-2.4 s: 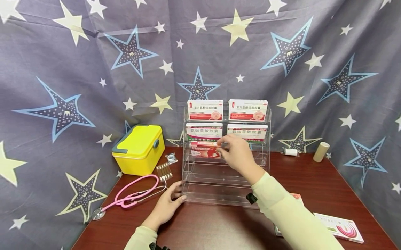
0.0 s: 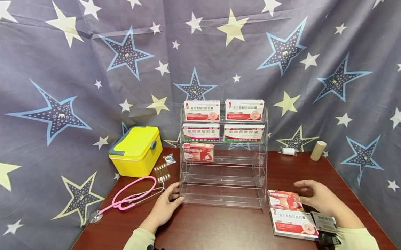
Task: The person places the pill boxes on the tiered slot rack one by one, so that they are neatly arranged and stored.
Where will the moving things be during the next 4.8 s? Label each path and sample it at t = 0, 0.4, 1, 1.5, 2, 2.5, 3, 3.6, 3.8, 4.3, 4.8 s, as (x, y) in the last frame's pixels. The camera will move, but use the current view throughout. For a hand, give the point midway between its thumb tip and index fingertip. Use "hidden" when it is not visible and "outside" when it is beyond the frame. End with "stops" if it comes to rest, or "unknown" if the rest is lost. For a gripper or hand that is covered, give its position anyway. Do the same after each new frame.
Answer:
red pill box: (285, 201) (285, 201) (287, 202) (286, 201) (288, 197) (291, 190) (285, 135) (248, 146) (245, 149) (243, 152) (243, 154)
right hand: (290, 192) (291, 197) (289, 199) (290, 198) (292, 195) (299, 186) (299, 140) (260, 142) (256, 145) (254, 148) (253, 149)

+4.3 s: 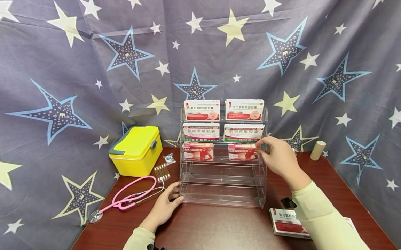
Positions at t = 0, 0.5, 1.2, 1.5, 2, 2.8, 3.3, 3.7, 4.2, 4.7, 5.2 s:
white pill box with magenta arcs: (350, 224) (350, 224) (350, 224) (350, 224) (350, 224) (336, 226) (336, 223) (333, 213) (327, 196) (280, 162) (212, 166)
right hand: (254, 148) (253, 149) (253, 149) (261, 150) (316, 186) (331, 219) (332, 218) (331, 213) (329, 199) (287, 165) (219, 164)

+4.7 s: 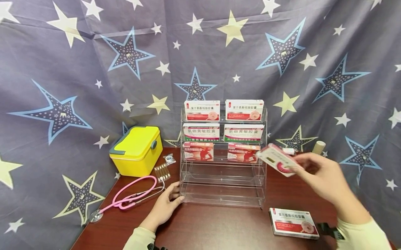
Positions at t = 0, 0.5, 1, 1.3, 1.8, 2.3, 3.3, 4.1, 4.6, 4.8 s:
white pill box with magenta arcs: (279, 160) (212, 166) (201, 172) stops
right hand: (286, 164) (219, 164) (206, 168) (204, 170) (204, 170) (204, 171) (251, 186) (299, 212) (300, 216) (301, 216)

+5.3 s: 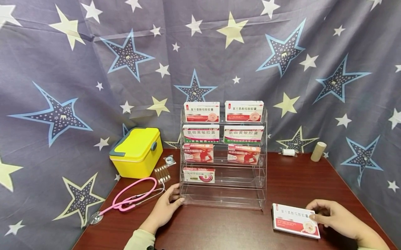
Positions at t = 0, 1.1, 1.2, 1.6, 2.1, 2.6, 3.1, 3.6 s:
white pill box with red band: (296, 220) (257, 162) (251, 162) (246, 167) (242, 174) (241, 175) (242, 176) hidden
right hand: (304, 213) (274, 160) (266, 160) (258, 164) (253, 169) stops

